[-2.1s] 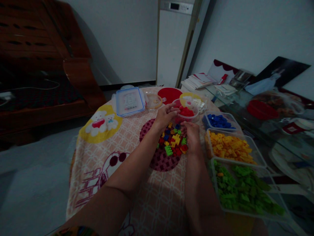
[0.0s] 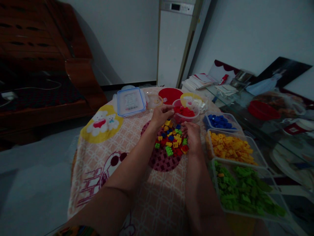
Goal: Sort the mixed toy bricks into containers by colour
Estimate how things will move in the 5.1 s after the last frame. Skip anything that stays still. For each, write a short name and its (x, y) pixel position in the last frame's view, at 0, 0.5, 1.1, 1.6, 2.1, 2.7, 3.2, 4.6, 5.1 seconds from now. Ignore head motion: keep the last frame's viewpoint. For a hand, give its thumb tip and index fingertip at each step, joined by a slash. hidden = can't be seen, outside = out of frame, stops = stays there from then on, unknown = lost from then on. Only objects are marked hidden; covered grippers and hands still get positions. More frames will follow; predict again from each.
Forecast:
left hand: (176, 111)/(175, 107) (176, 135)/(177, 134) (166, 127)/(171, 124) (167, 141)/(170, 137) (166, 129)/(168, 132) (168, 139)/(169, 138) (180, 116)/(180, 115) (166, 131)/(172, 132) (168, 139)/(172, 137)

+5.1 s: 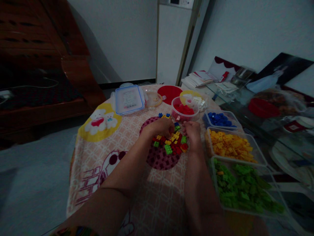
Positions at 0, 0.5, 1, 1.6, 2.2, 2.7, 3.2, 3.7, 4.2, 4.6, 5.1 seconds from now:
left hand: (167, 137)/(172, 135) (172, 124)/(174, 122) (179, 112)/(179, 101) (167, 127)/(169, 129) (167, 132)/(170, 130) (176, 117)/(178, 117) (181, 126)/(184, 125) (173, 127)/(177, 127) (179, 137)/(181, 135) (178, 115)/(180, 113) (182, 123)/(186, 121)

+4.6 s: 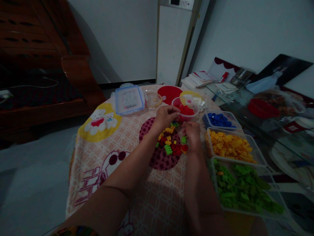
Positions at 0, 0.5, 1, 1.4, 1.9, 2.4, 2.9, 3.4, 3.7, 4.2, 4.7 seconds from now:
red toy brick: (184, 149) (184, 149) (184, 149) (184, 149) (189, 143) hidden hidden hidden hidden hidden hidden
left hand: (178, 115)/(180, 114) (182, 124)/(186, 121) (184, 158)/(188, 164) (174, 138)/(177, 143) (187, 145)/(190, 145) (180, 134)/(184, 135) (180, 119)/(183, 117) (173, 107)/(172, 100) (160, 106)/(160, 104) (156, 114)/(158, 113) (157, 116)/(159, 115)
right hand: (184, 123)/(182, 127) (184, 123)/(183, 127) (186, 121)/(186, 125) (186, 121)/(186, 125) (191, 118)/(190, 124) (189, 119)/(187, 123) (189, 120)/(187, 123) (183, 124)/(183, 127) (173, 135)/(173, 136) (174, 127)/(176, 126) (189, 112)/(192, 110)

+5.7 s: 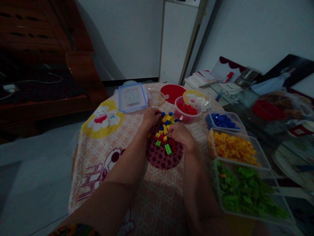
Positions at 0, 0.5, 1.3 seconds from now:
right hand: (169, 136)/(169, 137) (168, 134)/(168, 137) (194, 110)/(197, 106)

